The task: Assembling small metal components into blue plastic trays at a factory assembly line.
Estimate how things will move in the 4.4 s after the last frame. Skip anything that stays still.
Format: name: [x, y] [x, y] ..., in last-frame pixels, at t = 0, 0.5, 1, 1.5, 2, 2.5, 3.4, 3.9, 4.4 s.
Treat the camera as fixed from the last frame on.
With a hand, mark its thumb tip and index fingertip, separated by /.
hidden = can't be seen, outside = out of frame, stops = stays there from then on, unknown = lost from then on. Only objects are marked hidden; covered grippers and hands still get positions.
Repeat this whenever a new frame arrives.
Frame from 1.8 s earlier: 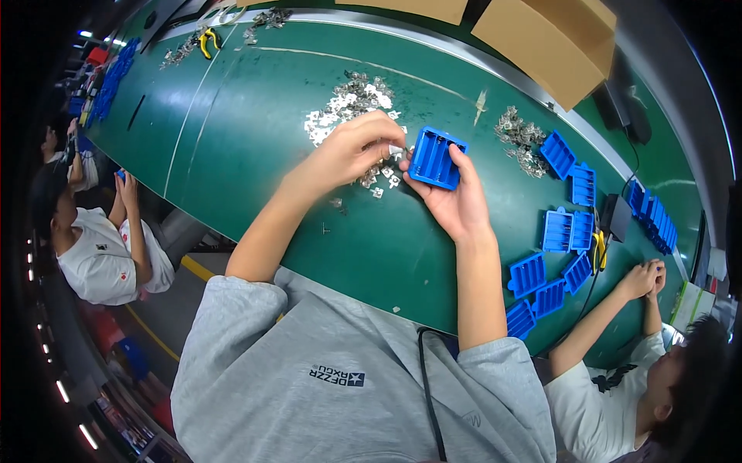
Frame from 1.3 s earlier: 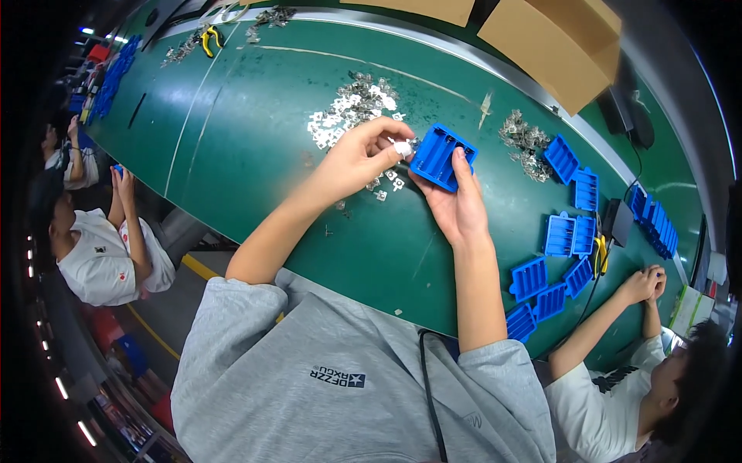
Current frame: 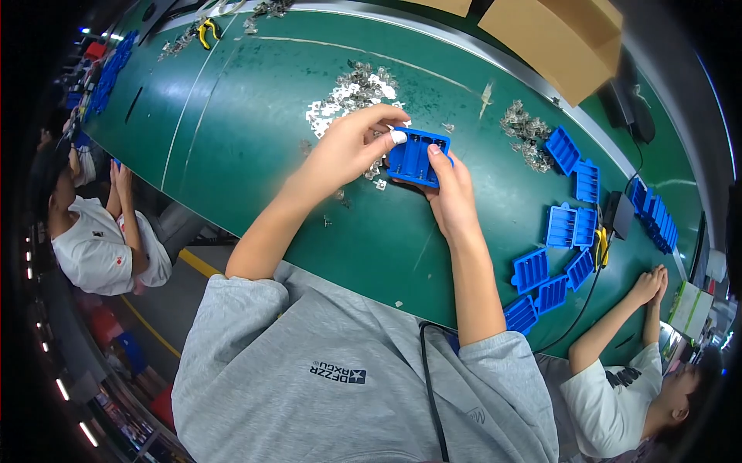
blue plastic battery tray: [417, 157] [422, 158] [426, 165] [418, 166] [238, 79] [181, 105] hidden hidden hidden
blue plastic battery tray: hidden hidden hidden hidden [552, 223] [552, 223] [539, 133] [466, 151] [463, 155]
left hand: [396, 134]/[403, 121] [406, 133]/[416, 130] [406, 148]/[429, 137] [400, 149]/[417, 147] [216, 77]/[224, 75] [211, 90]/[211, 86] [486, 153]/[487, 122] [352, 108]/[358, 95] [354, 82]/[362, 69]
right hand: [435, 144]/[416, 143] [427, 158]/[426, 137] [411, 176]/[431, 149] [399, 181]/[421, 151] [420, 159]/[416, 134] [420, 154]/[400, 138] [411, 165]/[409, 138] [479, 139]/[461, 123] [474, 141]/[455, 127]

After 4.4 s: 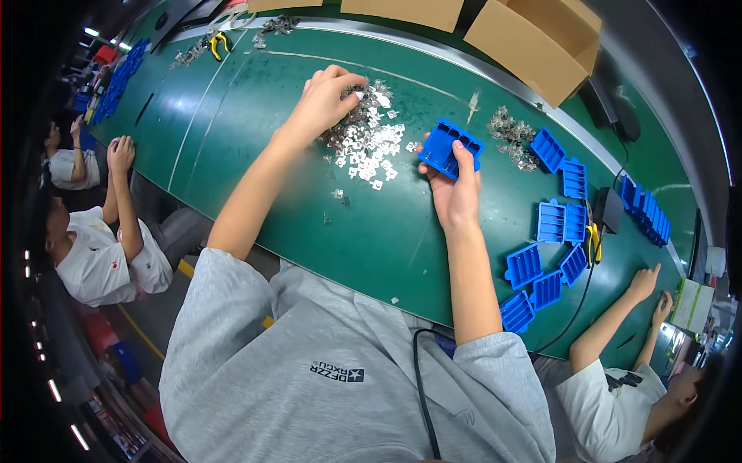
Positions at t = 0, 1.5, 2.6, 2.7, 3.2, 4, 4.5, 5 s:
blue plastic battery tray: [450, 149] [429, 201] [412, 203] [410, 204] [406, 203] [409, 204] [409, 199] [403, 202]
small metal spring contact: hidden [405, 150] [416, 158] [416, 159] [414, 162] [419, 162] [422, 151] [415, 146]
left hand: [354, 93]/[361, 82] [393, 147]/[396, 148] [396, 166]/[415, 151] [398, 165]/[412, 150] [394, 165]/[404, 154] [389, 162]/[402, 150] [336, 103]/[342, 89] [403, 151]/[407, 142]
right hand: [462, 141]/[445, 132] [441, 150]/[426, 155] [419, 161]/[416, 168] [418, 162]/[415, 169] [414, 164]/[414, 170] [418, 162]/[419, 171] [426, 154]/[421, 161] [419, 153]/[409, 153]

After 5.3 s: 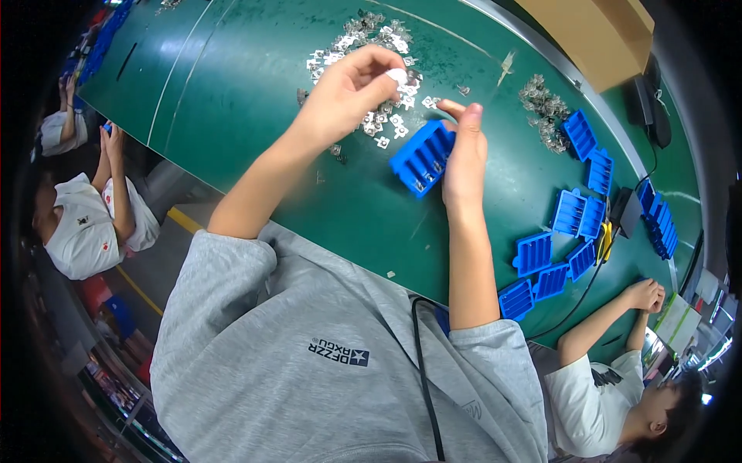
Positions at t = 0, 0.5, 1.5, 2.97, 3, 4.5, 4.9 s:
blue plastic battery tray: [423, 157] [433, 104] [411, 118] [407, 119] [408, 119] [406, 119] [417, 131]
small metal spring contact: [408, 73] [405, 75] [423, 93] [420, 95] [421, 95] [424, 97] hidden
left hand: [402, 81]/[405, 73] [390, 73]/[397, 70] [406, 95]/[413, 84] [402, 98]/[411, 85] [402, 97]/[410, 84] [404, 98]/[412, 84] [415, 114]/[428, 98]
right hand: [469, 103]/[439, 104] [461, 103]/[442, 97] [432, 109]/[417, 102] [422, 116]/[417, 101] [422, 115]/[417, 101] [432, 113]/[420, 99] [445, 110]/[427, 105]

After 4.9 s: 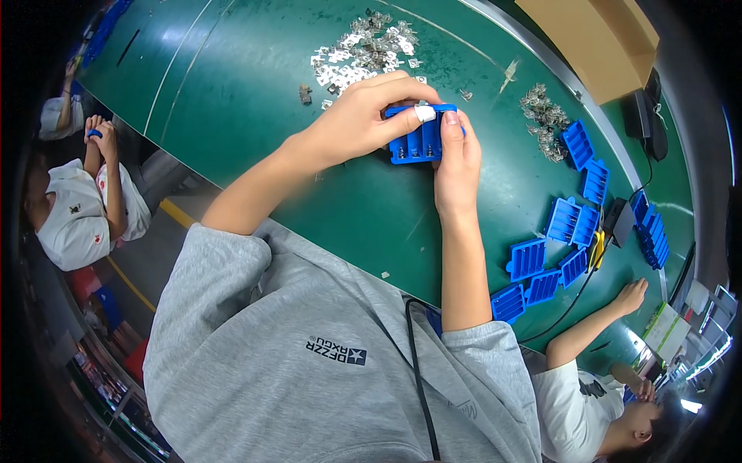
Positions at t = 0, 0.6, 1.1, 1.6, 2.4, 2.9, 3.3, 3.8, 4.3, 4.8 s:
blue plastic battery tray: [419, 133] [418, 139] [418, 135] [418, 139] [463, 116] [463, 117] [453, 114] [459, 112] [426, 115] [430, 114]
small metal contact plate: hidden hidden hidden hidden hidden [415, 50] [424, 103] [428, 99] [423, 81] [405, 83]
left hand: [419, 116]/[432, 101] [417, 121]/[432, 105] [419, 123]/[432, 107] [415, 126]/[427, 112] [393, 45]/[411, 35] [395, 50]/[407, 43] [403, 104]/[421, 97] [418, 103]/[423, 93] [402, 80]/[414, 71] [395, 78]/[407, 66]
right hand: [448, 114]/[430, 107] [440, 115]/[424, 110] [442, 116]/[422, 108] [440, 116]/[420, 108] [498, 113]/[469, 101] [484, 112]/[466, 102] [473, 109]/[450, 99] [483, 109]/[460, 98] [451, 108]/[431, 100] [454, 108]/[433, 100]

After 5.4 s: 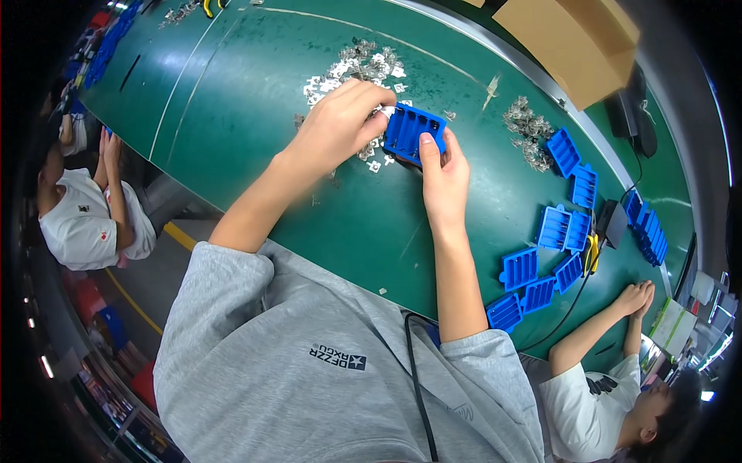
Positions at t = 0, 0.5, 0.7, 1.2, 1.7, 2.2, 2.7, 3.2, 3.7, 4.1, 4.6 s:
blue plastic battery tray: [414, 134] [410, 138] [414, 137] [411, 137] [410, 136] [413, 139] [415, 135] [406, 140] [413, 134] [408, 138] [382, 162]
left hand: [379, 115]/[388, 101] [380, 115]/[394, 103] [384, 112]/[397, 102] [383, 113]/[394, 103] [383, 112]/[392, 101] [386, 114]/[393, 107] [383, 108]/[394, 99] [390, 102]/[401, 110] [398, 113]/[411, 112] [393, 114]/[405, 114] [498, 81]/[511, 73]
right hand: [426, 133]/[424, 123] [429, 133]/[415, 127] [439, 130]/[414, 128] [440, 129]/[414, 128] [437, 129]/[414, 128] [438, 130]/[414, 132] [445, 128]/[415, 125] [430, 132]/[414, 124] [414, 146]/[427, 127] [409, 151]/[421, 129] [398, 148]/[386, 138]

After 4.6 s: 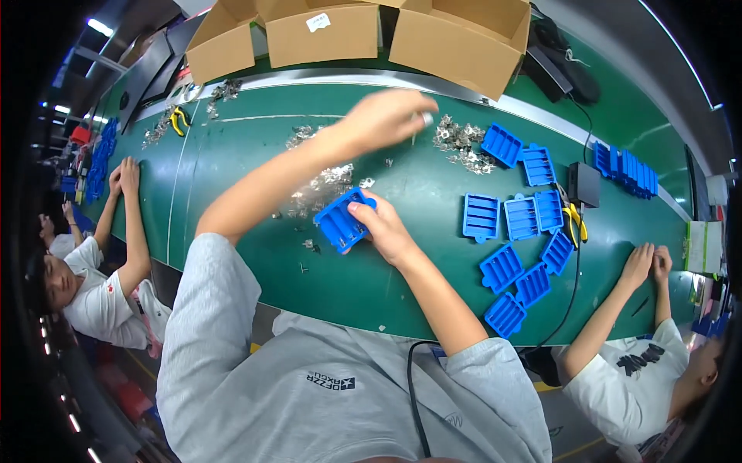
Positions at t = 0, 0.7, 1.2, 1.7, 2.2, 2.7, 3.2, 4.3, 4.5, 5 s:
blue plastic battery tray: [345, 220] [388, 190] [352, 204] [339, 211] [340, 213] [329, 216] [330, 214] [332, 213] [333, 214] [336, 227]
small metal contact plate: hidden [227, 108] [328, 181] [329, 195] [331, 198] [325, 196] [320, 194] [325, 192] [324, 194] hidden
left hand: [418, 115]/[426, 102] [226, 110]/[227, 104] [319, 186]/[329, 177] [320, 201]/[327, 191] [317, 204]/[324, 193] [316, 210]/[323, 193] [311, 198]/[317, 188] [317, 193]/[322, 185] [315, 194]/[318, 185] [322, 215]/[331, 204]
right hand: [353, 204]/[345, 200] [400, 176]/[382, 172] [358, 189]/[353, 186] [344, 199]/[341, 194] [341, 203]/[339, 195] [331, 213]/[335, 198] [345, 202]/[333, 199] [346, 203]/[334, 198] [346, 205]/[334, 199] [332, 213]/[338, 210]

